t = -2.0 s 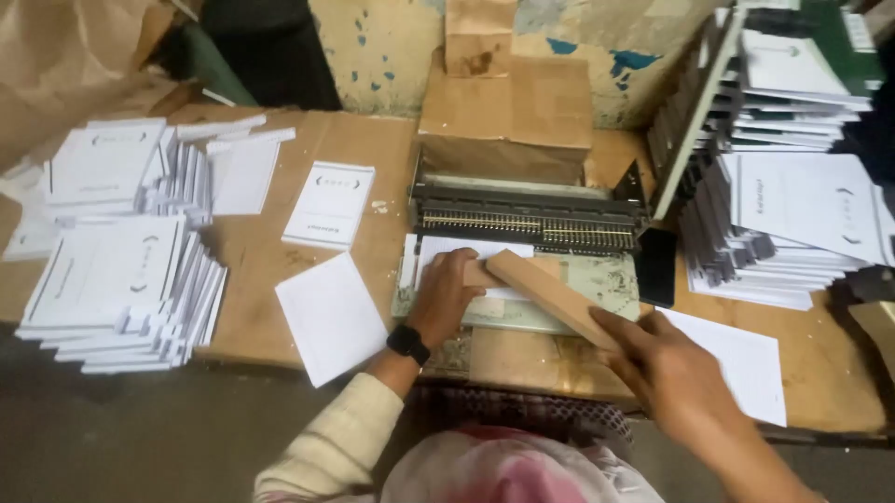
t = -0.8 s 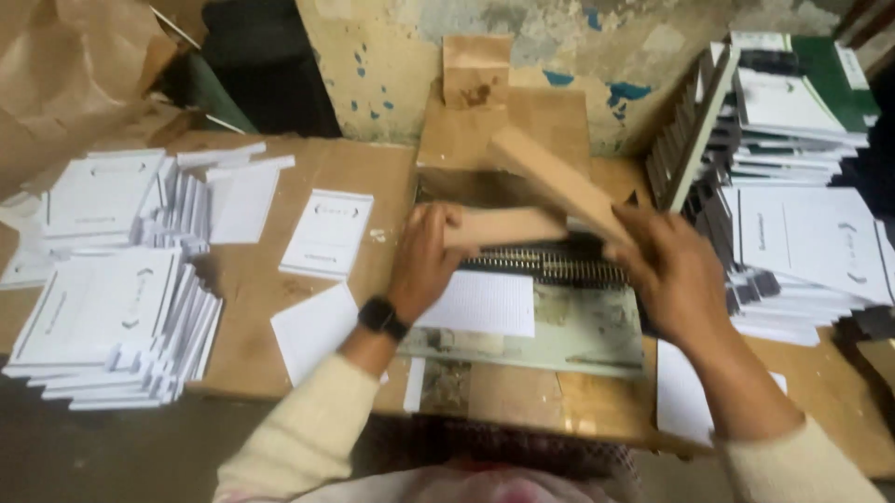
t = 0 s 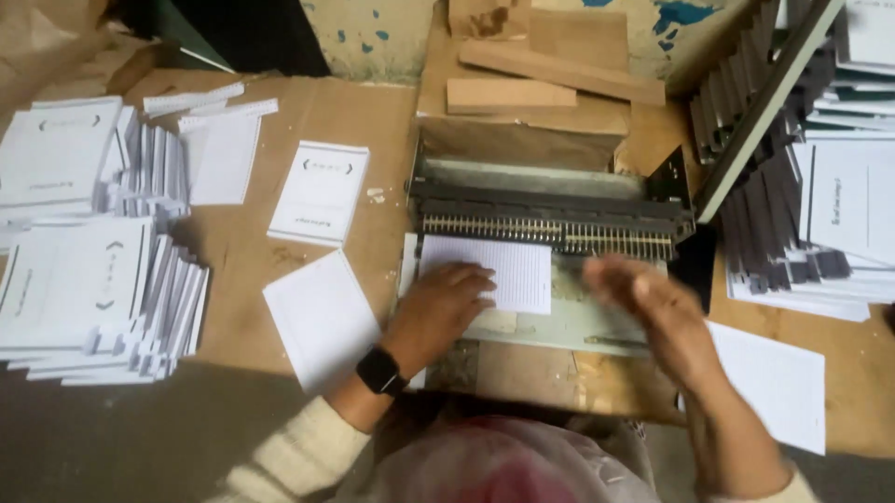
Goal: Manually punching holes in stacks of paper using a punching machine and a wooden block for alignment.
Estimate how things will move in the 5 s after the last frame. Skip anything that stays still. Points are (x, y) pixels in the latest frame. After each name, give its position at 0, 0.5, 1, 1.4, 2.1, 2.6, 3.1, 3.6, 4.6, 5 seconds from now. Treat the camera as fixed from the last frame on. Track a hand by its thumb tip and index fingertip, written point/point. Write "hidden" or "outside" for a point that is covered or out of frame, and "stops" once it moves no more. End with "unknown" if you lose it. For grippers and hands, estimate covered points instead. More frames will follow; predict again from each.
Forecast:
batch of lined paper sheets: (485, 274) (484, 270) (313, 307) (325, 317) stops
batch of lined paper sheets: (762, 384) (762, 384) (762, 384) (762, 384) (780, 384) (791, 381) (793, 386) (837, 424) (591, 304) (540, 308)
left hand: (490, 301)/(492, 287) (464, 303)/(495, 282) (274, 319)/(277, 320) (304, 329)/(271, 322) (774, 393)/(780, 382) (832, 390)/(791, 379) (808, 383)/(781, 378) (761, 370)/(751, 314) (519, 303)/(507, 290) (478, 298)/(467, 286)
right hand: (641, 283)/(604, 258) (627, 320)/(565, 317) (694, 369)/(656, 361) (779, 409)/(761, 403) (855, 445)/(851, 450) (822, 455)/(831, 459) (818, 442)/(857, 450) (848, 442)/(866, 435) (632, 311)/(642, 285) (587, 322)/(609, 302)

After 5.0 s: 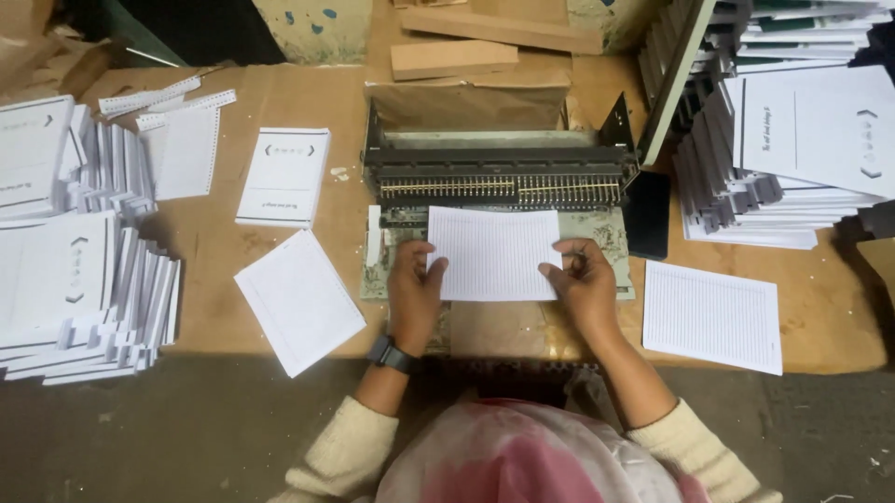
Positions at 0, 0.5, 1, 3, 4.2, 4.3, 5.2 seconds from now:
batch of lined paper sheets: (494, 254) (488, 248) (473, 233) (447, 235) (444, 235) stops
punching machine lever: (680, 81) (680, 81) (680, 81) hidden (687, 35) stops
left hand: (439, 254)/(428, 244) (432, 253)/(425, 238) (468, 259)/(468, 243) (470, 268)/(466, 236) (467, 263)/(462, 233) (469, 265)/(463, 234) (430, 66)/(430, 36)
right hand: (546, 268)/(564, 247) (544, 257)/(554, 243) (522, 227)/(535, 217) unknown

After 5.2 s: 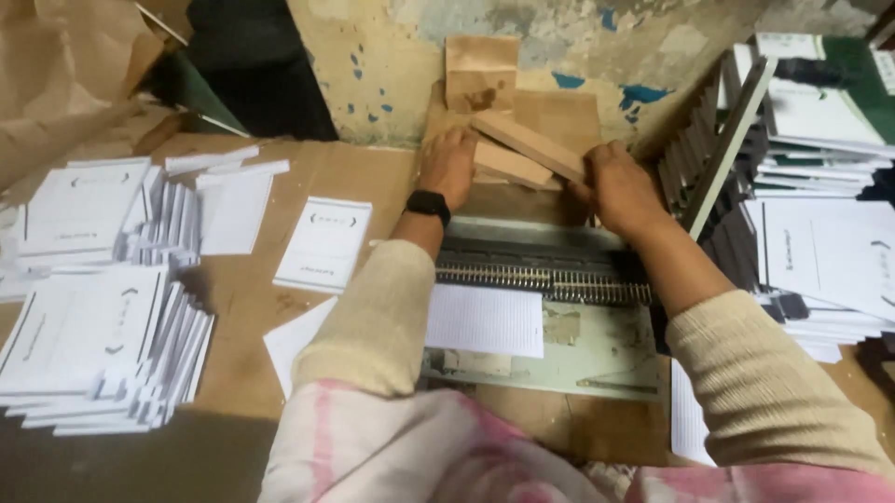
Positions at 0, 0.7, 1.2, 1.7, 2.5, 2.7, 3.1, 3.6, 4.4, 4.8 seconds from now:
short wooden block: (503, 162) (507, 339) (500, 317) (504, 311) (483, 162) stops
long wooden stick: (538, 149) (571, 401) (538, 355) (584, 320) (542, 143) stops
batch of lined paper sheets: (480, 320) (480, 320) (480, 320) (480, 320) (476, 318) (475, 328) (468, 339) (319, 371) stops
batch of lined paper sheets: (691, 416) (691, 416) (691, 416) (691, 416) (691, 416) (691, 416) (691, 416) (691, 416) (759, 437) (772, 433)
left hand: (474, 170)/(476, 146) (478, 360)/(474, 331) (481, 340)/(473, 306) (465, 325)/(470, 292) (481, 333)/(489, 318) (484, 375)/(486, 336) (424, 368)/(454, 346) (282, 378)/(273, 386) (768, 456)/(774, 447) (794, 437)/(757, 427)
right hand: (572, 187)/(588, 165) (632, 474)/(614, 413) (567, 416)/(569, 377) (650, 392)/(641, 335) (613, 301)/(572, 289) (613, 345)/(552, 349) (634, 392)/(580, 386) (702, 447)/(674, 430) (832, 495)/(820, 494) (800, 492)/(811, 502)

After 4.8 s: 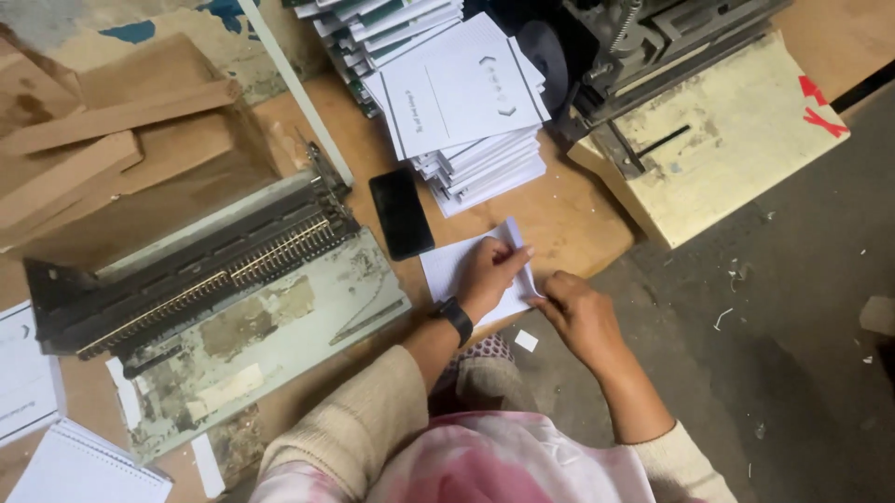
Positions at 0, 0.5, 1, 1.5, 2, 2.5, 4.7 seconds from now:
batch of lined paper sheets: (481, 272) (489, 272) (511, 276) (330, 311) (297, 311) (260, 341) (213, 341)
punching machine lever: (296, 89) (296, 89) (296, 89) (296, 89) (296, 89) (296, 89) (291, 46)
left hand: (530, 249)/(511, 257) (521, 254)/(509, 263) (431, 280)/(397, 242) (254, 344)/(242, 339) (220, 374)/(223, 370) (190, 389)/(168, 379) (261, 376)/(221, 336)
right hand: (531, 300)/(544, 300) (536, 293)/(554, 279) (554, 274)/(562, 263) (365, 281)/(366, 265) (337, 310)/(329, 285) (307, 332)/(311, 306) outside

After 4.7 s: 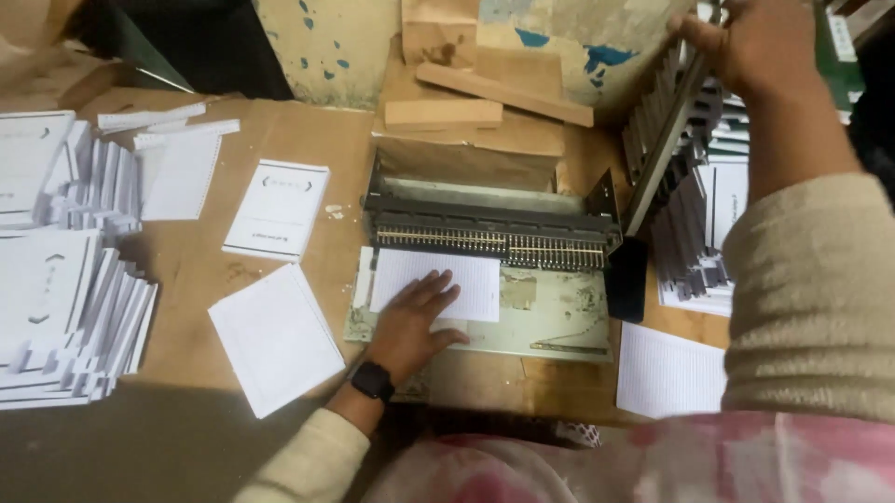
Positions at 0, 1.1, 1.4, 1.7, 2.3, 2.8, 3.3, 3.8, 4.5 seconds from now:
short wooden block: (443, 113) (443, 113) (443, 113) (443, 113) (443, 113) (448, 112) (473, 279) (466, 285) (466, 283)
long wooden stick: (503, 94) (503, 94) (503, 94) (503, 94) (503, 94) (491, 84) (564, 236) (516, 325) (507, 313)
punching machine lever: (673, 119) (660, 125) (656, 127) (659, 140) stops
left hand: (466, 338)/(456, 287) (469, 364)/(459, 293) (466, 361)/(455, 292) (465, 371)/(454, 296) (402, 213)/(406, 196) (418, 118)/(420, 104) (433, 305)/(437, 258) (447, 309)/(438, 276) (452, 302)/(433, 272)

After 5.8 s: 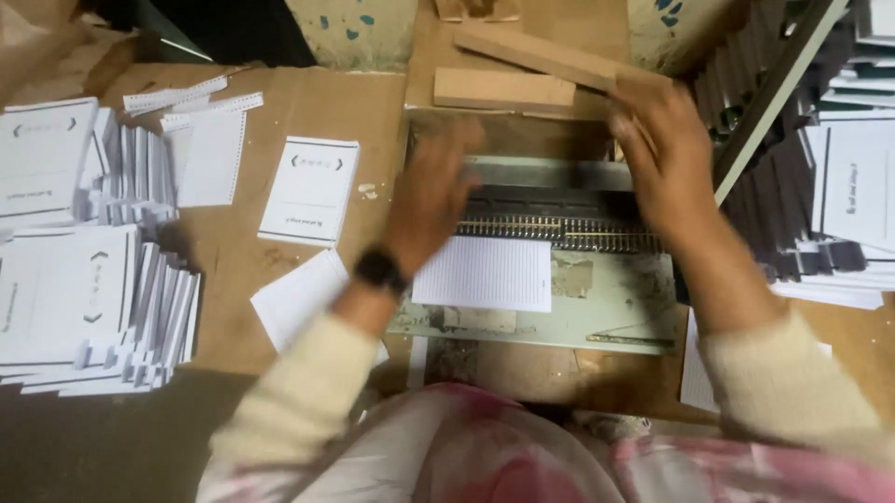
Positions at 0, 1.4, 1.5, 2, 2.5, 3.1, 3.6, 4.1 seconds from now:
long wooden stick: (548, 59) (567, 65) stops
batch of lined paper sheets: (482, 274) (314, 322) (317, 324) (323, 337) stops
batch of lined paper sheets: (703, 366) (703, 366) (703, 366) (778, 391) (774, 397) (587, 298) (574, 290) (537, 309)
left hand: (470, 173)/(478, 128) (282, 340)/(274, 334) (282, 346)/(268, 341) (513, 342)/(506, 301) (655, 383)/(639, 323) (518, 294)/(517, 283) (501, 303)/(494, 292) (477, 312)/(466, 300)
right hand: (619, 119)/(610, 85) (746, 387)/(718, 369) (772, 394)/(761, 386) (829, 410)/(833, 417) (799, 409)/(813, 396) (625, 290)/(635, 277) (613, 306)/(627, 292) (587, 327)/(612, 300)

